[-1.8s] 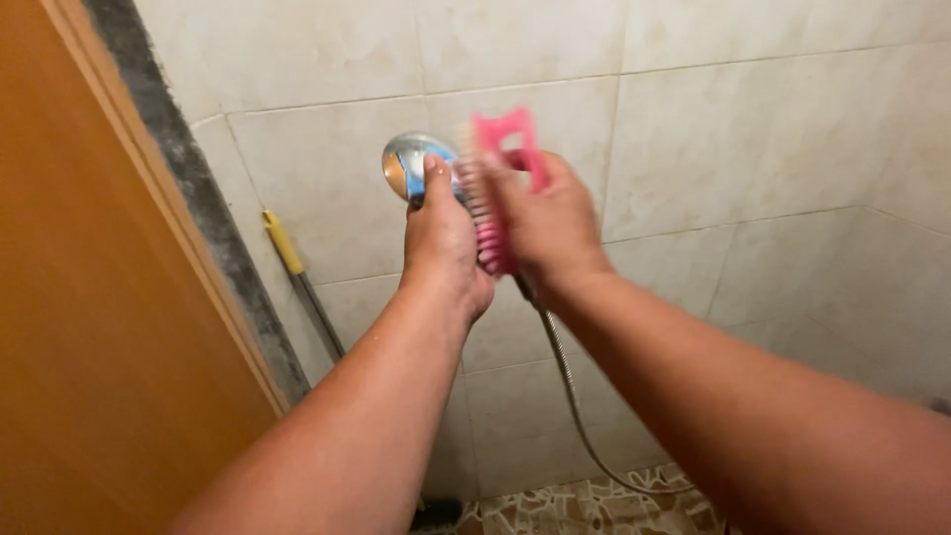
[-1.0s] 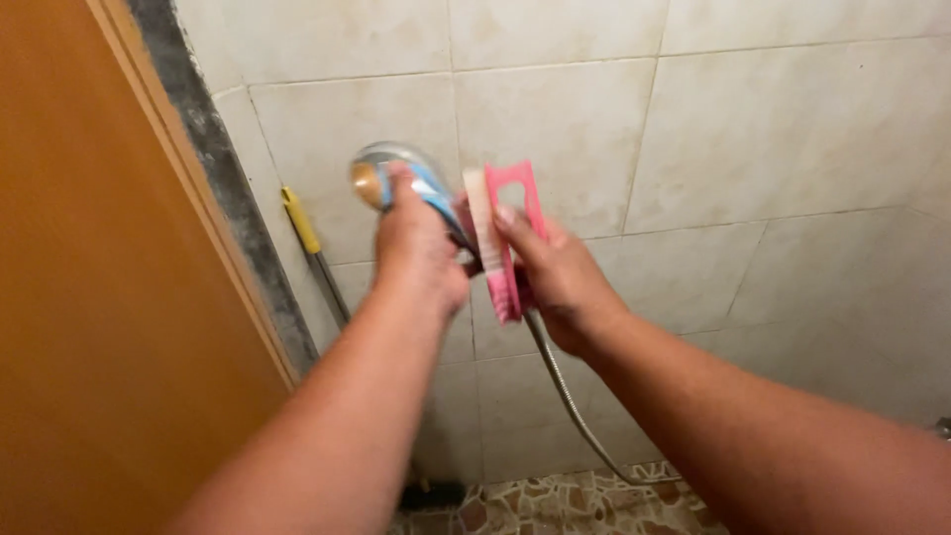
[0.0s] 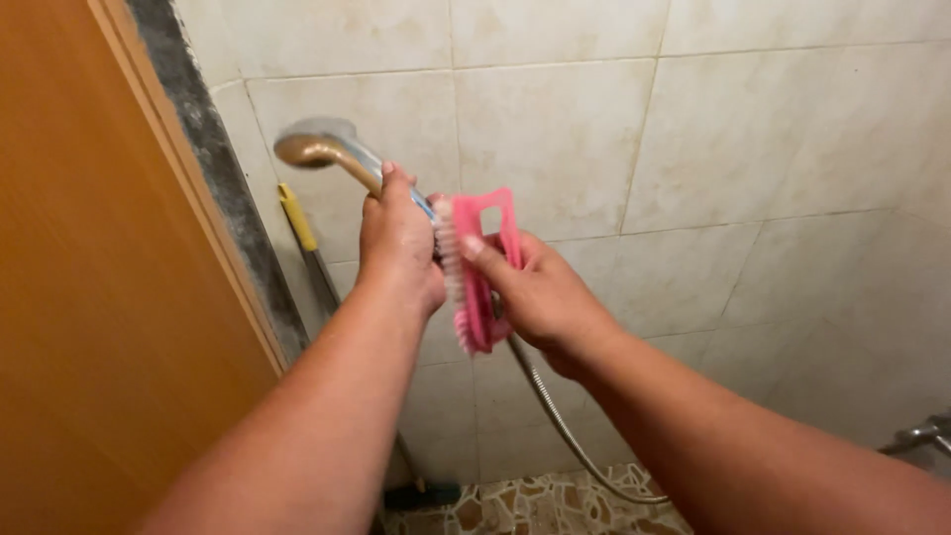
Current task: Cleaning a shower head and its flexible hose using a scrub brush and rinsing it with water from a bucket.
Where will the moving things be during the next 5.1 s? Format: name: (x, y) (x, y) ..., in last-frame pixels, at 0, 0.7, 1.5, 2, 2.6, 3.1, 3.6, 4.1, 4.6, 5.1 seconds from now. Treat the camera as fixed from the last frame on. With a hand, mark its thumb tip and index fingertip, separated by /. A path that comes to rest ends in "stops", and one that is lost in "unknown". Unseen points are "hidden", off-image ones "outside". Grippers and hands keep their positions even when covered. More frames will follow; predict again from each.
pink scrub brush: (475, 270) (450, 194) (470, 243) (497, 276) (461, 254) (496, 281) (620, 333) (623, 120) (704, 120) (497, 279)
chrome shower head with flexible hose: (371, 172) (368, 169) (340, 164) (337, 152) (331, 173) (333, 153) (389, 263) (486, 388) (524, 382) (365, 396)
left hand: (382, 165)/(412, 176) (375, 167)/(429, 158) (302, 151)/(365, 154) (296, 137)/(366, 145) (292, 161)/(356, 170) (277, 137)/(350, 147) (366, 222)/(383, 236) (472, 366)/(498, 399) (520, 280)/(545, 324) (464, 284)/(468, 315)
right hand: (470, 239)/(462, 271) (439, 178)/(450, 190) (461, 215)/(463, 226) (483, 257)/(484, 268) (441, 229)/(446, 237) (496, 246)/(472, 258) (617, 287)/(575, 332) (603, 40)/(561, 96) (713, 81)/(662, 93) (498, 236)/(488, 277)

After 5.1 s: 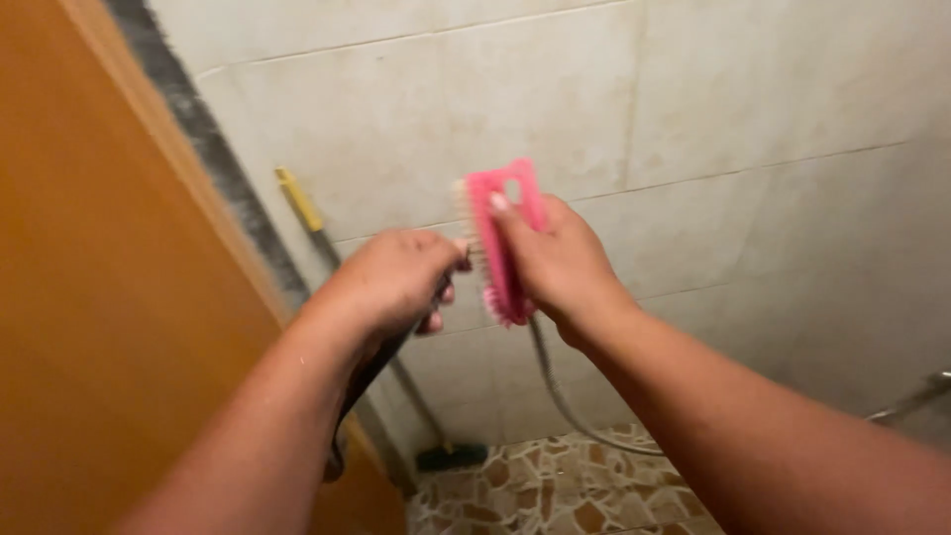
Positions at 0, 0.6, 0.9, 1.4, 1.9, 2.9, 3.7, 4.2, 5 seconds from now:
pink scrub brush: (498, 241) (490, 262) (450, 183) (463, 271) (490, 326) (393, 206) (441, 224) (467, 218) (545, 217)
chrome shower head with flexible hose: (374, 364) (279, 303) (273, 303) (237, 310) (160, 324) (250, 357) (311, 345) (412, 236) (421, 339)
left hand: (465, 248)/(472, 280) (384, 147)/(393, 175) (364, 133)/(385, 167) (325, 140)/(347, 173) (260, 134)/(291, 167) (324, 181)/(345, 221) (373, 211)/(385, 250) (398, 262)/(432, 238) (501, 262)/(491, 254)
right hand: (495, 196)/(488, 240) (477, 201)/(474, 224) (441, 162)/(433, 188) (445, 216)/(443, 250) (476, 295)/(471, 325) (376, 192)/(377, 213) (424, 194)/(423, 212) (458, 199)/(460, 231) (530, 221)/(554, 199)

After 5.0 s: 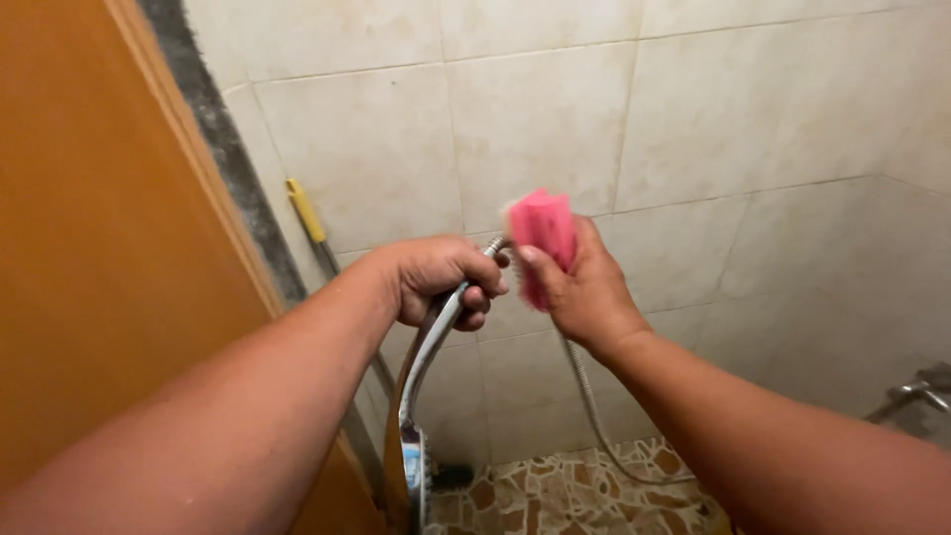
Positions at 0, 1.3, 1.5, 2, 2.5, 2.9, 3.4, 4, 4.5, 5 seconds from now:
pink scrub brush: (541, 242) (662, 231) (668, 181) (608, 195) (598, 178) (647, 208) (534, 203) (514, 221) (533, 183) (538, 261)
chrome shower head with flexible hose: (421, 357) (552, 211) (542, 204) (540, 240) (550, 206) (550, 254) (495, 213) (471, 214) (514, 252) (455, 202)
left hand: (498, 283)/(489, 276) (481, 203)/(484, 197) (484, 242)/(502, 241) (523, 284)/(557, 311) (534, 210)/(573, 233) (504, 195)/(557, 219) (469, 183)/(528, 170) (451, 196)/(502, 185) (477, 204)/(520, 212) (402, 168)/(447, 187)
right hand: (527, 245)/(549, 225) (700, 195)/(629, 197) (701, 145)/(625, 143) (620, 169)/(587, 168) (606, 153)/(568, 165) (644, 191)/(623, 211) (540, 156)/(522, 158) (508, 177)/(504, 180) (515, 147)/(510, 165) (524, 229)/(532, 234)

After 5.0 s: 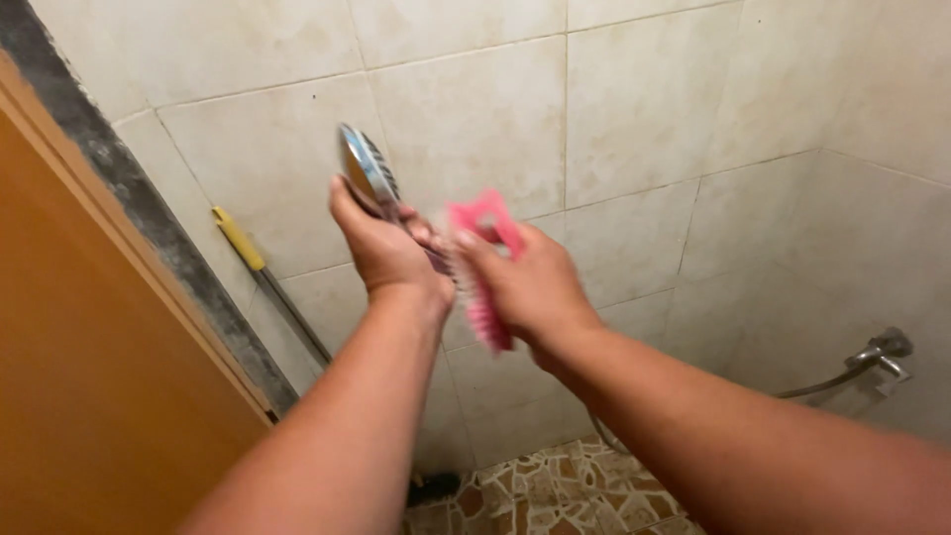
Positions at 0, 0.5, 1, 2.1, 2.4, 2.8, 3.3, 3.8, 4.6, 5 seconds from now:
pink scrub brush: (484, 267) (515, 281) (491, 275) (485, 215) (472, 184) (512, 175) (522, 175) (516, 210) (546, 242) (456, 298)
chrome shower head with flexible hose: (394, 213) (370, 220) (440, 232) (460, 262) (481, 281) (495, 245) (496, 243) (459, 189) (359, 195) (343, 198)
left hand: (331, 181)/(383, 197) (308, 184)/(376, 212) (365, 201)/(432, 219) (418, 200)/(462, 212) (486, 215)/(506, 222) (525, 261)/(496, 233) (523, 263)/(497, 231) (471, 173)/(449, 169) (291, 143)/(319, 143) (383, 190)/(396, 210)
right hand: (465, 236)/(477, 239) (488, 244)/(499, 254) (469, 248)/(477, 245) (459, 185)/(478, 170) (448, 164)/(466, 145) (476, 177)/(495, 161) (481, 162)/(502, 155) (514, 181)/(505, 202) (565, 193)/(528, 204) (448, 248)/(445, 256)

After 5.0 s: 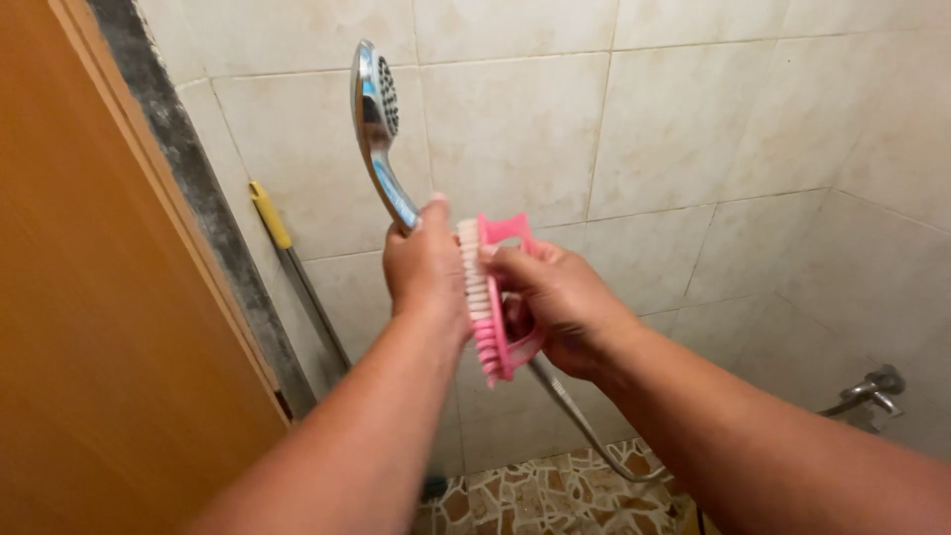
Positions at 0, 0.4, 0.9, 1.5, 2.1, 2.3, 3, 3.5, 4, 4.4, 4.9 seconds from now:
pink scrub brush: (495, 297) (510, 314) (485, 273) (514, 346) (501, 245) (520, 356) (674, 328) (653, 222) (613, 186) (559, 233) (542, 269)
chrome shower head with flexible hose: (392, 190) (346, 168) (340, 187) (272, 157) (254, 158) (260, 136) (309, 178) (471, 373) (568, 435) (520, 470) (465, 477)
left hand: (432, 186)/(440, 206) (362, 156)/(401, 171) (351, 179)/(404, 188) (282, 148)/(357, 174) (259, 149)/(344, 170) (272, 128)/(355, 156) (321, 168)/(376, 193) (476, 369)/(484, 372) (540, 273)/(566, 304) (558, 255)/(585, 272) (498, 269)/(490, 290)
right hand: (493, 248)/(487, 255) (499, 280)/(506, 289) (464, 240)/(476, 243) (497, 307)/(500, 333) (519, 190)/(499, 216) (520, 312)/(511, 335) (641, 314)/(627, 332) (625, 218)/(617, 231) (590, 190)/(577, 194) (536, 249)/(525, 260) (545, 226)/(537, 258)

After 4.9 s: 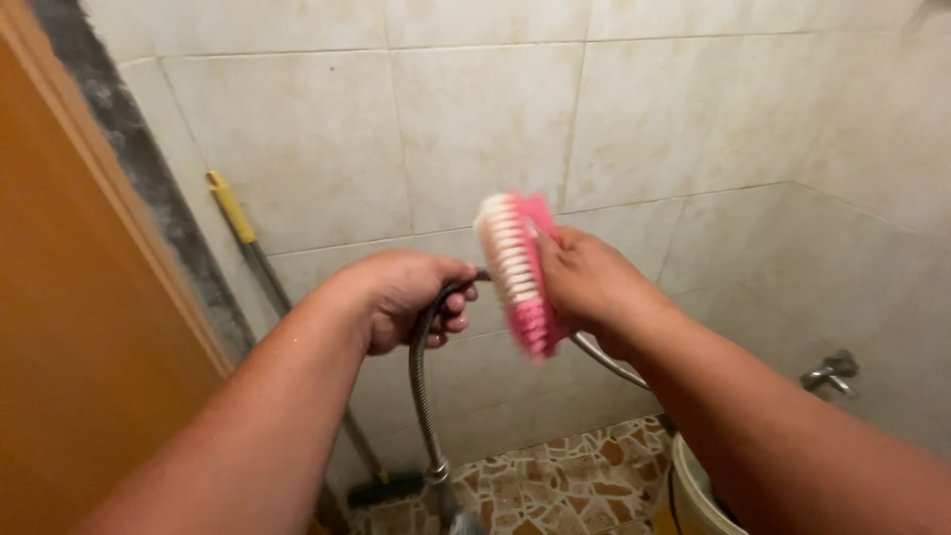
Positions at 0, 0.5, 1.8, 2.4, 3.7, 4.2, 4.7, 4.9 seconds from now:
pink scrub brush: (520, 273) (629, 374) (586, 323) (518, 291) (650, 377) (578, 355) (534, 252) (571, 341)
chrome shower head with flexible hose: (443, 493) (373, 462) (364, 479) (375, 481) (435, 420) (420, 424) (426, 444) (421, 440)
left hand: (474, 273)/(466, 295) (439, 232)/(432, 263) (446, 223)/(436, 252) (419, 216)/(411, 246) (417, 186)/(406, 214) (368, 159)/(359, 184) (412, 164)/(403, 192) (408, 169)/(401, 196)
right hand: (524, 229)/(514, 261) (599, 339)/(613, 344) (578, 304)/(576, 311) (507, 269)/(506, 282) (644, 361)/(643, 377) (573, 338)/(565, 343) (529, 234)/(515, 210) (564, 330)/(556, 310)

